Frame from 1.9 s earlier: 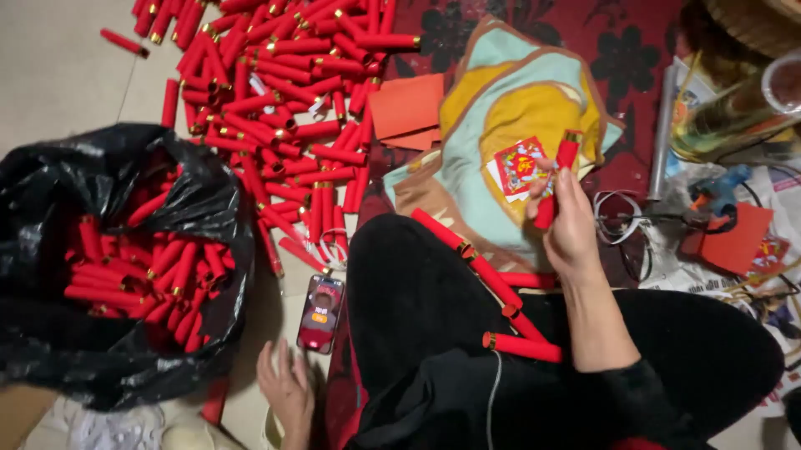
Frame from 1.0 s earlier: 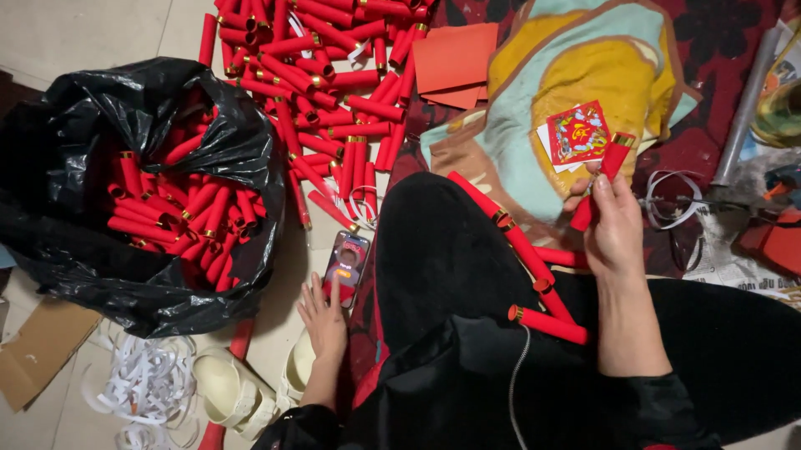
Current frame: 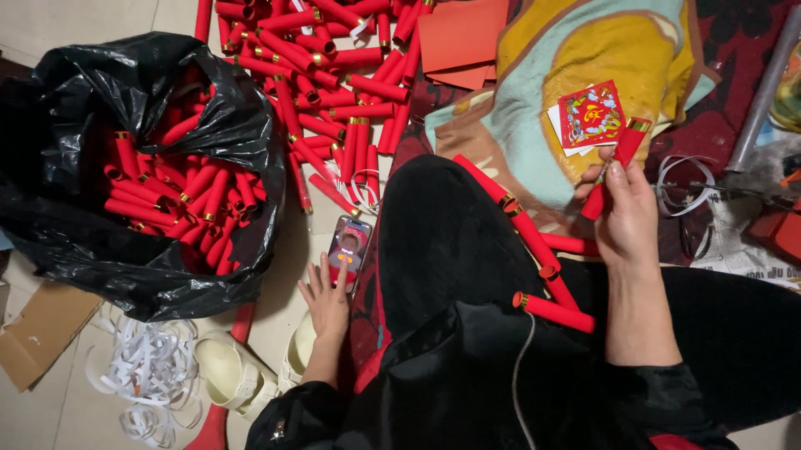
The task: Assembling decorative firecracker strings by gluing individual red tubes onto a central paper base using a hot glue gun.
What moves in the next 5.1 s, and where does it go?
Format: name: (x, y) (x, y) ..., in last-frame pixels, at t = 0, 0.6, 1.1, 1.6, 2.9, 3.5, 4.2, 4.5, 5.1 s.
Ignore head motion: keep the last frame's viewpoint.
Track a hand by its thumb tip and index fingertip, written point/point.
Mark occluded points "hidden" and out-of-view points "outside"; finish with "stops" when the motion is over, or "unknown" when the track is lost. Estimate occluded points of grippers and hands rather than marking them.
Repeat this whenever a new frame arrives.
red tube with gold band: (616, 167) (619, 168) (631, 157) (617, 189) (617, 187) (618, 182) (632, 166) (627, 166) (603, 166)
left hand: (335, 295)/(344, 258) (426, 252)/(444, 225) (631, 159)/(615, 110) (624, 207)/(613, 167) (615, 186)/(623, 166) (627, 179)/(631, 157) (633, 156)/(651, 142) (633, 163)/(651, 145) (619, 163)/(635, 139)
right hand: (613, 164)/(601, 155) (632, 162)/(603, 151) (637, 167)/(636, 156) (628, 198)/(613, 200) (615, 192)/(613, 161) (625, 176)/(620, 143) (638, 166)/(635, 141) (630, 167)/(627, 146) (640, 159)/(616, 152)

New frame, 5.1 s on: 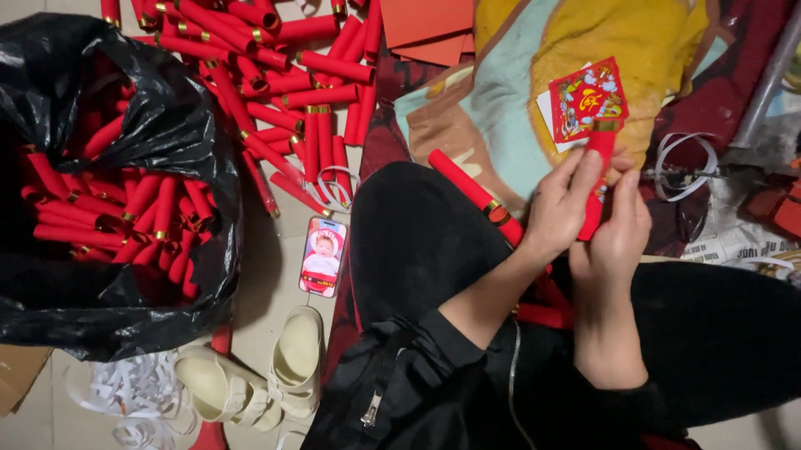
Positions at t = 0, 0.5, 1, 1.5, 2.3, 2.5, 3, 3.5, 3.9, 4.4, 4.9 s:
red tube with gold band: (596, 177) (591, 166) (610, 140) (577, 121) (607, 119) (612, 136) (616, 129) (613, 144) (613, 125) (530, 103) outside
left hand: (615, 174)/(633, 142) (607, 167)/(623, 130) (596, 153)/(609, 109) (550, 136)/(560, 98) (575, 139)/(588, 106) (587, 148)/(603, 117) (588, 152)/(595, 125) (594, 165)/(604, 145) (588, 165)/(593, 134) (522, 143)/(530, 103) (388, 74)/outside
right hand: (640, 174)/(612, 163) (612, 159)/(588, 154) (618, 151)/(599, 148) (636, 100)/(610, 87) (640, 108)/(594, 97) (660, 92)/(609, 81) (688, 100)/(617, 89) (708, 112)/(653, 85) (669, 129)/(639, 103) (627, 155)/(619, 139) (498, 198)/(506, 172)

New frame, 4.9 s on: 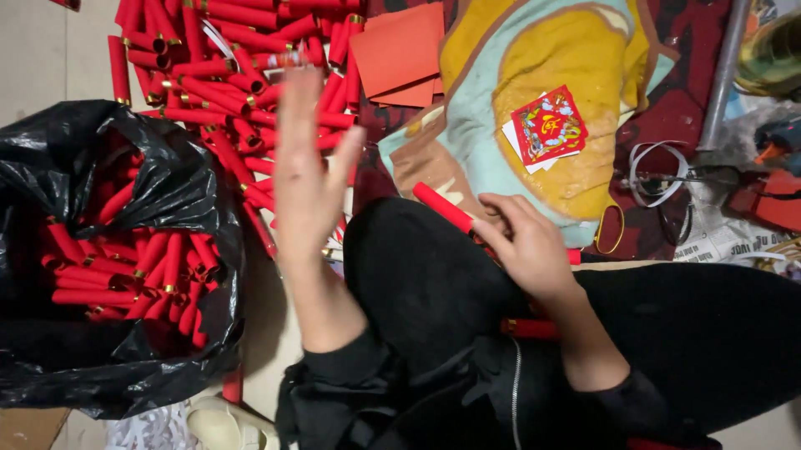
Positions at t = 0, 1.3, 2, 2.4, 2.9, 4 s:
red tube with gold band: (446, 209) (502, 157) (547, 172) (578, 232) (600, 288) (600, 288)
square red printed label with white back: (548, 126) (548, 126) (547, 122) (562, 120) (546, 150) (558, 141)
blue hot glue gun: (778, 138) (778, 138) (778, 138) (778, 138) (778, 138) (601, 199)
left hand: (358, 129)/(315, 72) (490, 165)/(520, 168) (540, 184)/(532, 169) (557, 221)/(547, 194) (523, 158)/(531, 156) (544, 177)/(545, 162)
right hand: (477, 224)/(482, 199) (519, 233)/(514, 219) (573, 137)/(596, 131) (590, 135)/(598, 136) outside (605, 228)/(622, 207)

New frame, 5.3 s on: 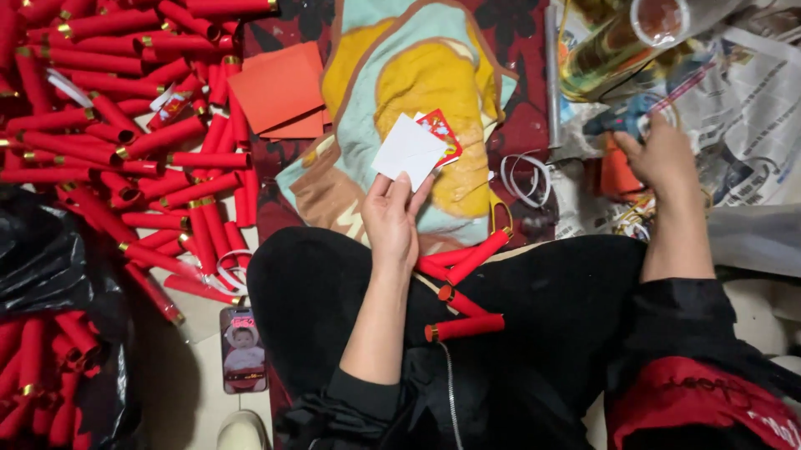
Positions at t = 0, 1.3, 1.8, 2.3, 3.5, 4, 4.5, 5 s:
red tube with gold band: (479, 256) (471, 237) (471, 225) (468, 181) (456, 167) stops
square red printed label with white back: (409, 151) (433, 159) (439, 163) (454, 173) (446, 173) (446, 165) (442, 164) (442, 170)
left hand: (403, 173)/(402, 155) (424, 180)/(420, 157) (429, 181)/(430, 162) (439, 186)/(450, 180) (454, 187)/(446, 168) (454, 184)/(448, 163) (445, 187)/(437, 168) (446, 186)/(435, 168)
right hand: (617, 133)/(649, 114) (507, 211)/(493, 185) (507, 199)/(494, 181) (490, 148)/(465, 133) (463, 184)/(456, 156) (455, 167)/(454, 150) (447, 177)/(454, 158) (450, 174)/(454, 161)

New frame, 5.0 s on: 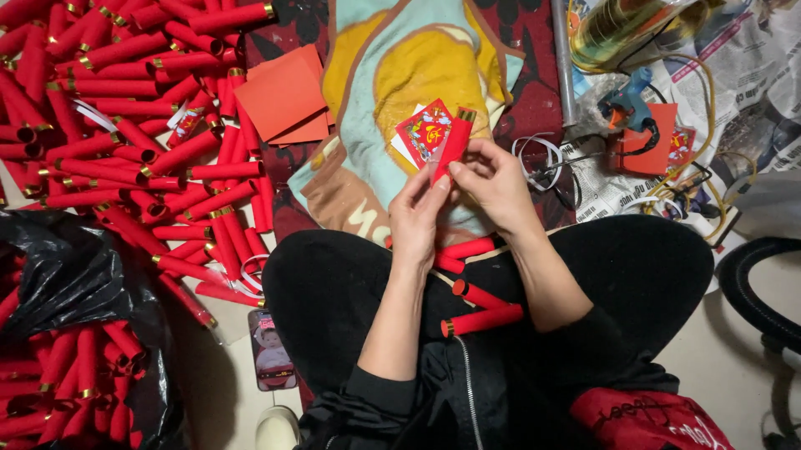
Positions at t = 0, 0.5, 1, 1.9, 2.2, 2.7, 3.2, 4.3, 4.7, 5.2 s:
red tube with gold band: (451, 155) (448, 159) (446, 154) (453, 148) (455, 152) (454, 160) (456, 157) (461, 151) (350, 130) (153, 91)
red tube with gold band: (447, 262) (447, 262) (447, 262) (447, 262) (447, 262) (447, 262) (447, 262) (447, 262) (447, 262) (414, 248)
square red printed label with white back: (439, 164) (434, 165) (440, 165) (447, 163) (452, 165) (454, 170) (455, 164) (461, 158) (346, 149) (154, 92)
left hand: (447, 178)/(436, 161) (441, 177)/(427, 163) (433, 173)/(425, 163) (448, 175)/(441, 156) (456, 179)/(447, 158) (457, 189)/(441, 159) (460, 189)/(441, 157) (451, 179)/(439, 152) (339, 177)/(322, 143) (260, 174)/(222, 130)
right hand: (450, 167)/(454, 152) (438, 171)/(443, 157) (440, 164)/(445, 145) (449, 155)/(448, 139) (452, 158)/(456, 142) (463, 167)/(461, 152) (461, 166)/(464, 150) (468, 156)/(461, 142) (479, 156)/(468, 175) (418, 257)/(411, 236)

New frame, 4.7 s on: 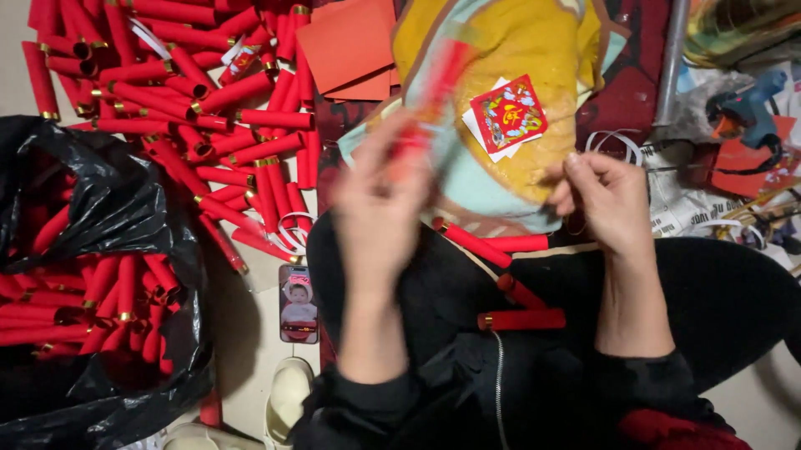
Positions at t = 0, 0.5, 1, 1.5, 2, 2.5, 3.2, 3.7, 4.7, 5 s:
red tube with gold band: (429, 103) (227, 30) stops
red tube with gold band: (474, 244) (468, 239) (457, 235) (446, 231) (446, 231) (446, 231) (446, 231) (446, 231) (446, 231) (484, 251)
square red printed label with white back: (419, 122) (227, 30) stops
square red printed label with white back: (508, 114) (508, 114) (508, 114) (516, 115) (503, 102) (500, 100) (508, 102) (533, 104) (481, 98) (474, 93)
square red printed label with white back: hidden hidden hidden (487, 113) (495, 65) (538, 105) (553, 122) stops
blue hot glue gun: (747, 110) (747, 110) (747, 110) (747, 110) (747, 110) outside (646, 153) (577, 167) (781, 104) (777, 118)
left hand: (419, 160)/(407, 118) (330, 141)/(298, 85) (516, 169)/(500, 113) (519, 166)/(518, 127) (482, 128)/(485, 140) (494, 126)/(495, 140) (501, 137)/(500, 124) (515, 144)/(520, 131) (474, 125)/(475, 108) (468, 124)/(460, 99)
right hand: (567, 155)/(549, 173) (471, 251)/(466, 227) (511, 204)/(510, 197) (539, 129)/(550, 129) (775, 61)/(792, 56) outside (622, 190)/(607, 212) (574, 201)/(582, 199) (764, 119)/outside (501, 219)/(487, 206)

